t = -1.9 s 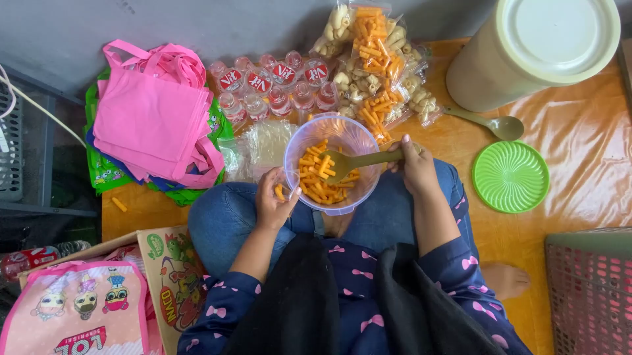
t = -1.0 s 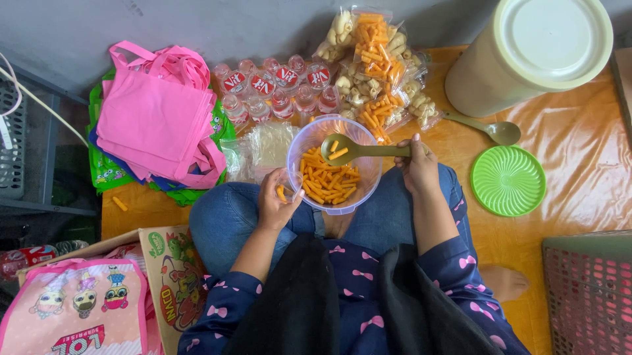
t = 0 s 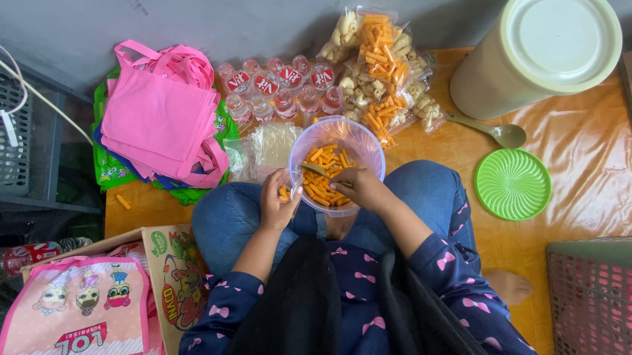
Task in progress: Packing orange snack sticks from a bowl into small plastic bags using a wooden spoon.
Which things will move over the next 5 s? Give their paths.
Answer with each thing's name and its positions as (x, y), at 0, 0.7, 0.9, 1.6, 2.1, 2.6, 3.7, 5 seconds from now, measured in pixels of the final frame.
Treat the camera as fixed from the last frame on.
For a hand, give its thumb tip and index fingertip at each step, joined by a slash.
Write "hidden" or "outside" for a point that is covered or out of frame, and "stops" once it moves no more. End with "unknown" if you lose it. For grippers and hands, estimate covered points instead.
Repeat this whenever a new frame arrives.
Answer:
olive-brown long-handled spoon: (324, 174) (348, 155) (344, 170) (371, 159) (371, 151) (344, 172) (328, 185) (368, 164)
right hand: (331, 185)/(331, 182) (348, 173)/(349, 169) (337, 179)/(346, 182) (412, 136)/(400, 149) (416, 134)/(402, 146) (383, 165)/(375, 179) (334, 172)/(335, 176) (396, 143)/(389, 155)

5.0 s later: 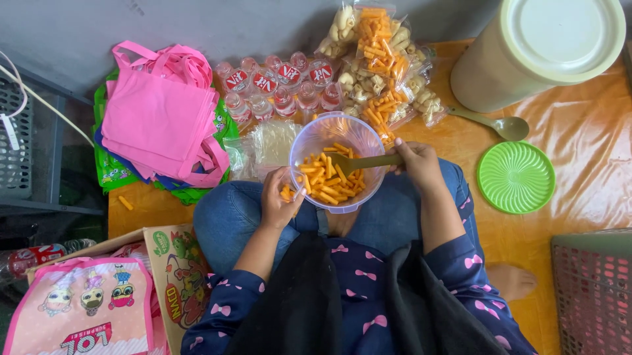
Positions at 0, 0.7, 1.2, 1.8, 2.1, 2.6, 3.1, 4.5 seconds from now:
olive-brown long-handled spoon: (369, 162) (344, 167) (345, 141) (356, 172) (374, 159) (375, 157) (351, 170) (374, 150)
right hand: (397, 139)/(391, 152) (383, 162)/(381, 180) (352, 158)/(348, 152) (364, 155)/(360, 159) (412, 132)/(397, 143) (415, 130)/(400, 141) (386, 163)/(374, 168) (420, 127)/(402, 141)

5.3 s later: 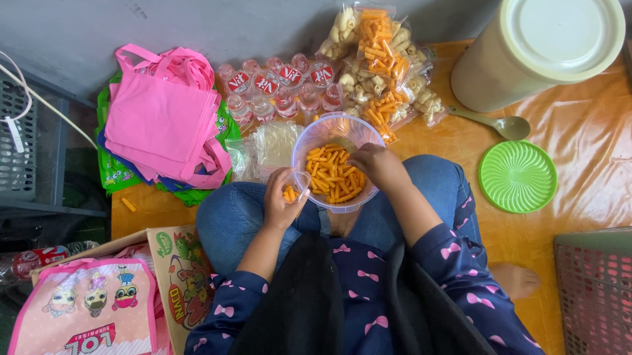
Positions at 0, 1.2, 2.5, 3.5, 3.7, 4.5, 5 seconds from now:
olive-brown long-handled spoon: (350, 147) (366, 152) (347, 170) (383, 144) (382, 142) (354, 145) (340, 159)
left hand: (308, 191)/(293, 169) (310, 194)/(294, 170) (311, 194)/(295, 169) (312, 194)/(296, 170) (313, 194)/(296, 170) (308, 189)/(295, 172) (296, 182)/(291, 179)
right hand: (347, 161)/(350, 160) (414, 129)/(399, 144) (361, 152)/(356, 156) (433, 127)/(420, 137) (427, 129)/(418, 137) (371, 154)/(369, 152) (336, 162)/(340, 161)

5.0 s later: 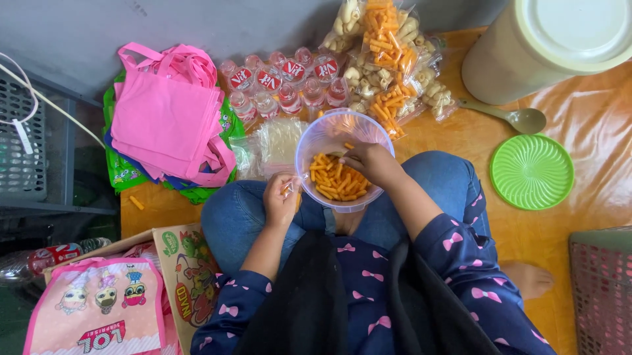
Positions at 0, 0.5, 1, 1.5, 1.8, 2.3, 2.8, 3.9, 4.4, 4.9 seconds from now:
olive-brown long-handled spoon: (344, 157) (358, 165) (380, 147) (369, 150) (349, 165) (339, 157) (368, 156) (333, 175) (348, 161) (350, 168)
left hand: (299, 181)/(294, 177) (309, 188)/(289, 168) (311, 191)/(290, 168) (313, 192)/(291, 169) (313, 192)/(291, 168) (297, 180)/(295, 174) (310, 188)/(292, 168) stops
right hand: (339, 161)/(344, 159) (376, 140)/(373, 149) (427, 125)/(414, 136) (422, 127)/(408, 140) (384, 162)/(378, 172) (342, 154)/(342, 154) (402, 130)/(393, 141) (360, 180)/(357, 189) (358, 155)/(360, 155) (367, 150)/(365, 154)

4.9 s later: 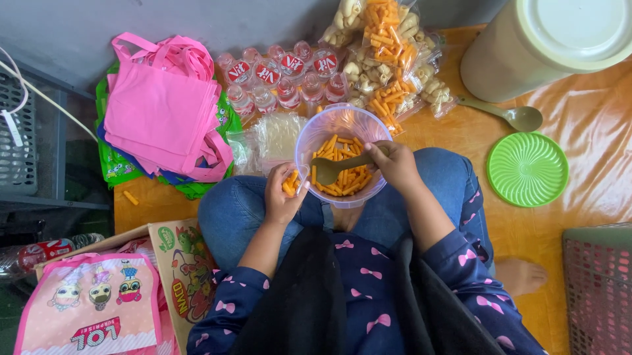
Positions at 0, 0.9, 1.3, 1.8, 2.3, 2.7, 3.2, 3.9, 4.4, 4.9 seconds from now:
olive-brown long-handled spoon: (350, 164) (341, 173) (337, 170) (345, 162) (343, 168) (346, 137) (351, 174) (381, 139) (352, 143) (352, 170)
left hand: (310, 184)/(293, 166) (311, 189)/(290, 164) (298, 176)/(290, 165) (308, 182)/(289, 162) (311, 187)/(289, 163) (297, 177)/(292, 170) (310, 184)/(294, 167) stops
right hand: (366, 145)/(365, 150) (371, 178)/(367, 183) (341, 161)/(345, 162) (366, 146)/(361, 150) (379, 168)/(370, 177) (356, 150)/(352, 145) (345, 162)/(344, 164) (429, 112)/(408, 126) (360, 147)/(362, 144) (361, 155)/(361, 159)

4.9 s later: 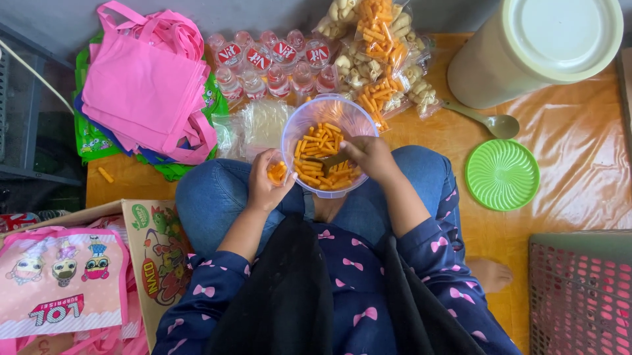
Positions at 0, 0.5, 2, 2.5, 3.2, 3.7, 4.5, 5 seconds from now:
olive-brown long-handled spoon: (334, 160) (359, 134) (322, 159) (363, 137) (326, 148) (333, 127) (345, 131) (346, 157)
left hand: (295, 174)/(276, 151) (294, 175)/(276, 151) (282, 162)/(271, 150) (290, 171)/(269, 148) (294, 175)/(271, 150) (282, 162)/(275, 160) (287, 167)/(270, 148) (288, 169)/(271, 150)
right hand: (343, 145)/(344, 150) (401, 112)/(387, 125) (319, 150)/(321, 153) (402, 112)/(387, 127) (370, 145)/(358, 159) (328, 135)/(331, 135) (343, 141)/(348, 141) (361, 134)/(358, 144)

